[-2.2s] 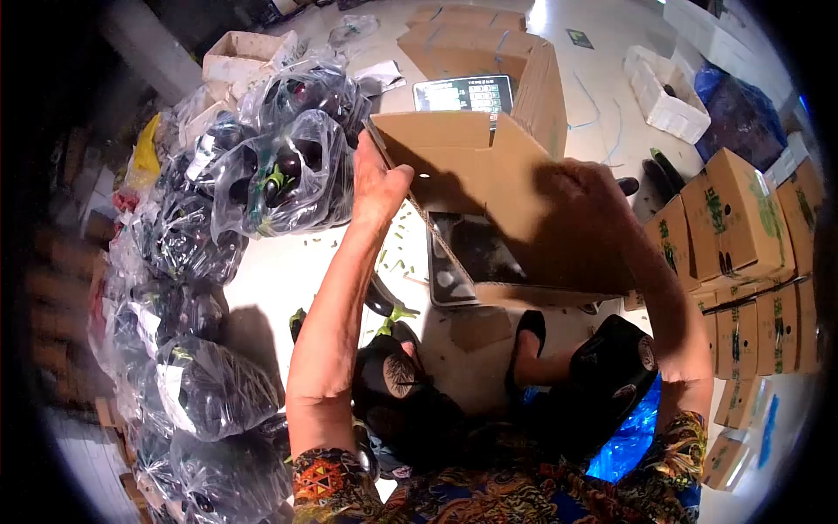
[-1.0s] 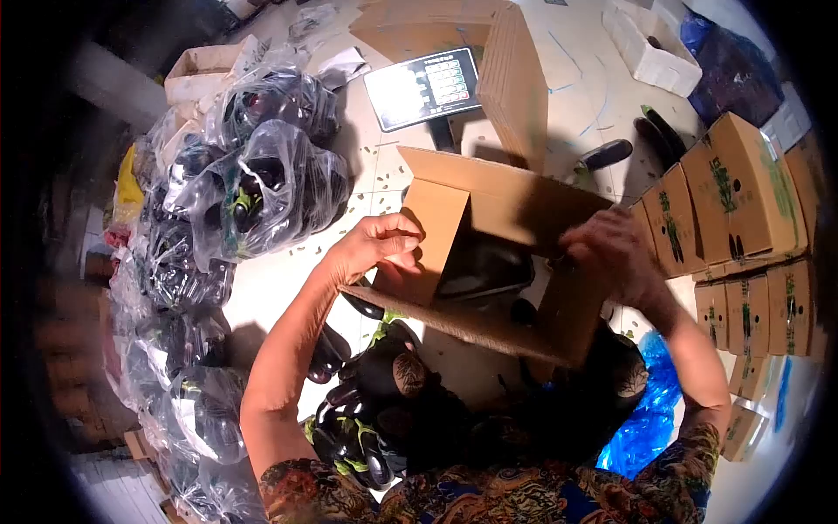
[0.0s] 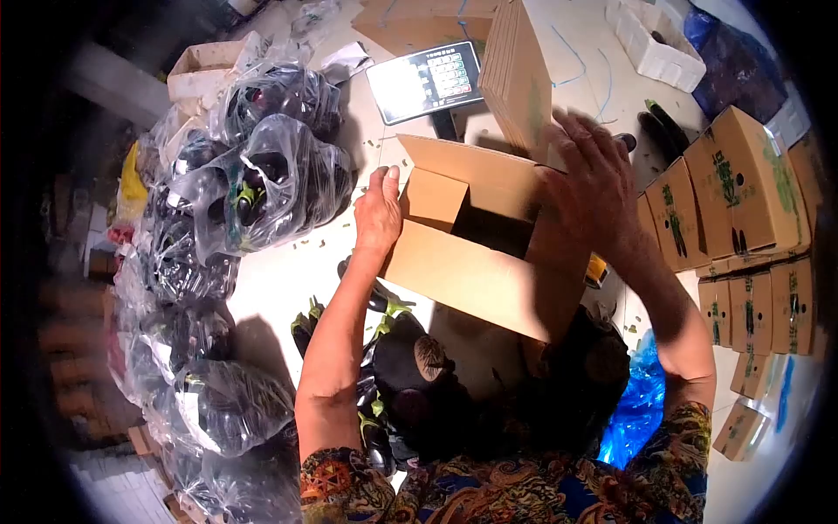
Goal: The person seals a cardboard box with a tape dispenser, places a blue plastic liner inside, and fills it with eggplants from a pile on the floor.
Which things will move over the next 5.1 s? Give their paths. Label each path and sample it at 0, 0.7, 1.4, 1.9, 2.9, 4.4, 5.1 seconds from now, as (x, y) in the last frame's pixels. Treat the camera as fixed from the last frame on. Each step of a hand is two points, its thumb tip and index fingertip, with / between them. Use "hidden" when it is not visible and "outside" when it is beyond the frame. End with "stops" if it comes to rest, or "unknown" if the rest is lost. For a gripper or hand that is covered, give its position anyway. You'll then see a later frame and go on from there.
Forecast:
brown cardboard box: (487, 238) (479, 258) (478, 234) (485, 232) (474, 231) (462, 239) (462, 239)
yellow tape dispenser: (594, 270) (594, 270) (585, 262) (579, 267) (461, 177) (473, 186) (473, 187)
left hand: (394, 171)/(387, 171) (411, 192)/(409, 179) (408, 179)/(400, 176) (425, 186)/(410, 168) (411, 188)/(403, 171) (415, 190)/(432, 181) (426, 201)/(443, 182)
right hand: (541, 182)/(542, 151) (503, 287)/(492, 244) (592, 281)/(604, 257) (575, 274)/(587, 261) (489, 212)/(485, 161) (489, 219)/(475, 164) (488, 221)/(475, 166)

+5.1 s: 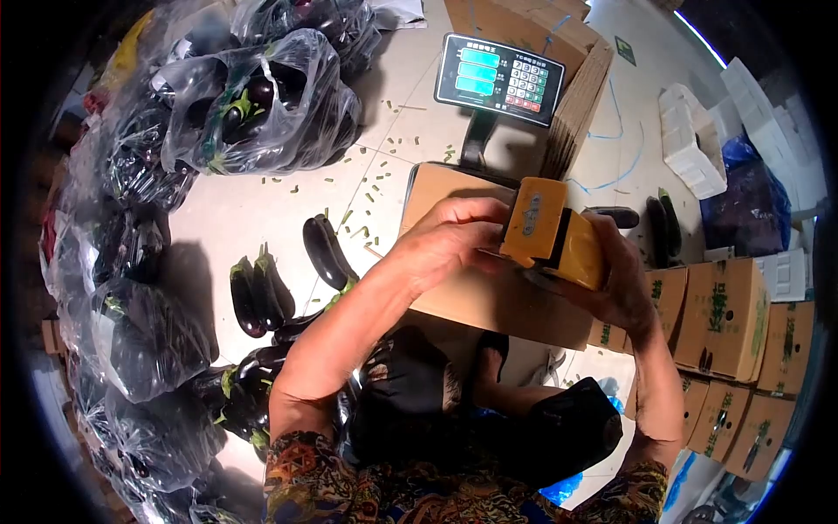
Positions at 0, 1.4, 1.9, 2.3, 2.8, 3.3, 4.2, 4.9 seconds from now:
yellow tape dispenser: (554, 240) (560, 236) (536, 226) (537, 205) (561, 233) (539, 235) (466, 244) (466, 246)
left hand: (494, 227)/(517, 214) (500, 239)/(522, 215) (443, 194)/(446, 197) (356, 225)/(375, 232) (418, 172)/(424, 191) (363, 187)/(360, 211) (395, 239)/(398, 246) (402, 202)/(421, 196)
right hand: (554, 282)/(571, 222) (554, 285)/(577, 218) (541, 290)/(563, 207) (537, 250)/(568, 191) (562, 273)/(582, 217) (548, 286)/(570, 222) (499, 279)/(500, 216) (492, 279)/(499, 221)

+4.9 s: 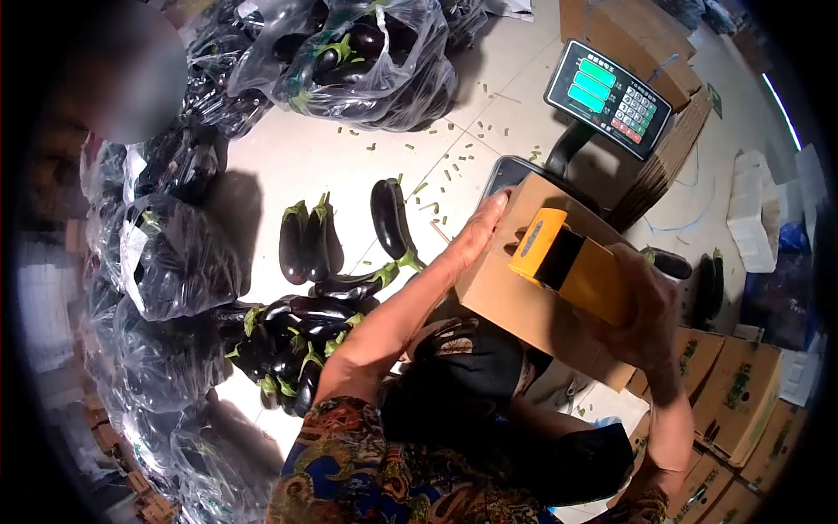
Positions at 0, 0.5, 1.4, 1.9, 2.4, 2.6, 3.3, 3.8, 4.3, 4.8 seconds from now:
brown cardboard box: (543, 291) (562, 294) (594, 293) (592, 296) (595, 297) (596, 295) (593, 289) (604, 294) (549, 264) (636, 288)
yellow tape dispenser: (570, 266) (571, 266) (675, 346) (636, 353) (616, 358) (622, 361) (597, 343) (594, 358) stops
left hand: (497, 194)/(512, 193) (557, 203)/(536, 159) (553, 198)/(541, 159) (555, 187)/(548, 155) (562, 190)/(554, 162) (566, 192)/(554, 163) (565, 189)/(550, 161) (565, 193)/(547, 160) (450, 146)/(455, 155) (474, 172)/(466, 171)
right hand: (582, 305)/(608, 253) (591, 304)/(618, 251) (678, 377)/(704, 345) (630, 380)/(663, 350) (612, 379)/(637, 355) (626, 387)/(649, 362) (603, 345)/(609, 337) (653, 295)/(644, 274) (612, 298)/(590, 281) (609, 369)/(614, 359)

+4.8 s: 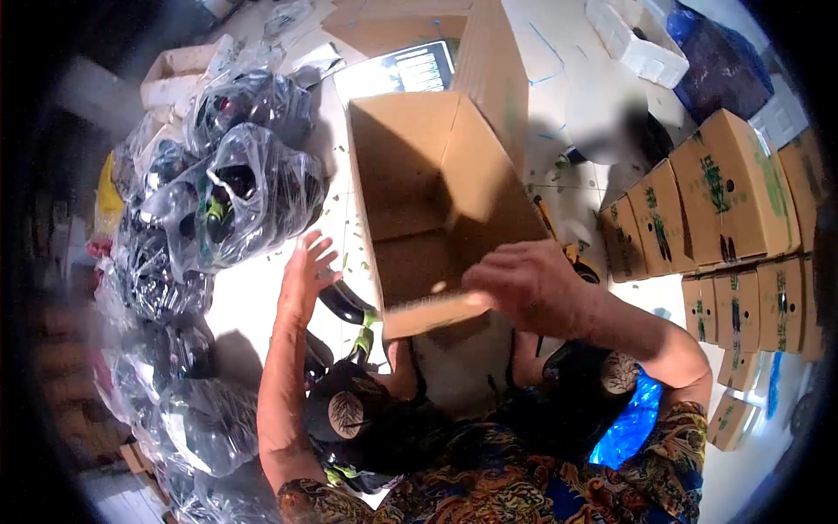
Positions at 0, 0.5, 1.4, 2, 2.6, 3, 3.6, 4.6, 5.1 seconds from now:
brown cardboard box: (439, 216) (424, 254) (422, 260) (431, 256) stops
blue plastic liner bag: hidden hidden hidden (603, 416) (647, 408) (668, 391) (482, 203) (419, 275) (470, 336)
left hand: (300, 239)/(318, 235) (364, 239)/(352, 236) (362, 271)/(366, 259) (344, 231)/(343, 214) (602, 398)/(606, 363) (681, 361)/(690, 338) unknown
right hand: (486, 294)/(476, 283) (459, 245)/(477, 195) (494, 242)/(493, 239) (616, 415)/(621, 414) (679, 392)/(675, 385) (757, 446)/(762, 389) (573, 352)/(578, 278) (457, 220)/(438, 249) (486, 276)/(485, 276)

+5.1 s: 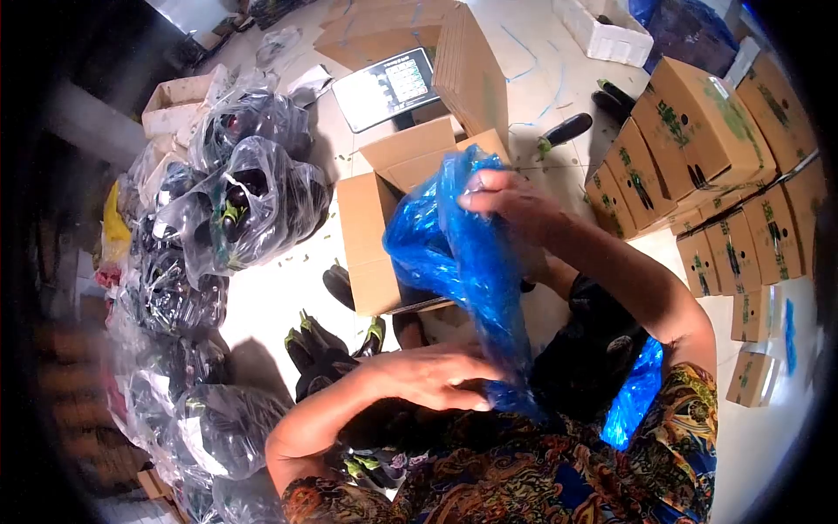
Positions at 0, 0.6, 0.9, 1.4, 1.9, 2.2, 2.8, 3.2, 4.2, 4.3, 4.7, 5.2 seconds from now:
blue plastic liner bag: (465, 255) (436, 220) (432, 206) (444, 218) (451, 204) (444, 205) (454, 214) (440, 220) (425, 204) (432, 208) (443, 205) (427, 185)
left hand: (489, 407)/(506, 385) (399, 210)/(416, 209) (317, 206)/(329, 201) (324, 214)/(331, 211) (391, 233)/(397, 213) (390, 249)/(405, 216) (412, 311)/(433, 294) (432, 333)/(441, 322) (315, 167)/(320, 172) (329, 174)/(333, 183) (336, 254)/(338, 248) (389, 230)/(390, 213)
right hand: (471, 202)/(472, 210) (438, 294)/(441, 284) (558, 192)/(558, 192) (615, 185)/(619, 168) (451, 179)/(449, 170) (455, 192)/(438, 171) (436, 177)/(416, 172) (393, 169)/(382, 160) (472, 99)/(473, 104) (479, 111)/(487, 120) (533, 148)/(531, 151) (534, 163)/(531, 166)

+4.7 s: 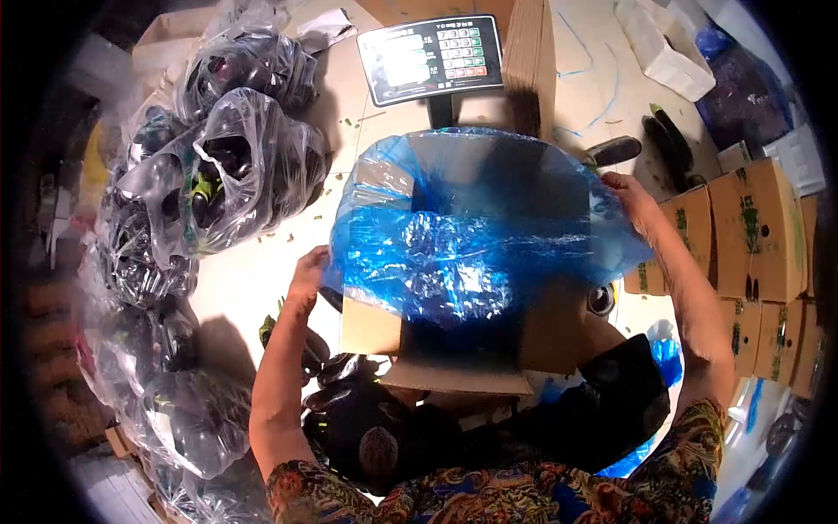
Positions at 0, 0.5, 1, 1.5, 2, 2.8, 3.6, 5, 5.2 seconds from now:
blue plastic liner bag: (478, 229) (478, 221) (510, 277) (469, 310) (488, 316) (451, 328) (467, 330) (478, 325) (480, 325)
left hand: (331, 260)/(333, 250) (416, 275)/(423, 255) (403, 363)/(395, 358) (429, 457)/(419, 444) (363, 376)/(366, 374) (374, 375)/(371, 373) (321, 374)/(318, 363) (334, 295)/(348, 295) (364, 325)/(375, 310)
right hand: (599, 187)/(594, 187) (612, 223)/(602, 219) (669, 212)/(676, 191) (559, 328)/(553, 315) (567, 399)/(563, 395) (563, 380)/(552, 369) (525, 438)/(497, 420) (571, 389)/(567, 355) (575, 364)/(576, 332)

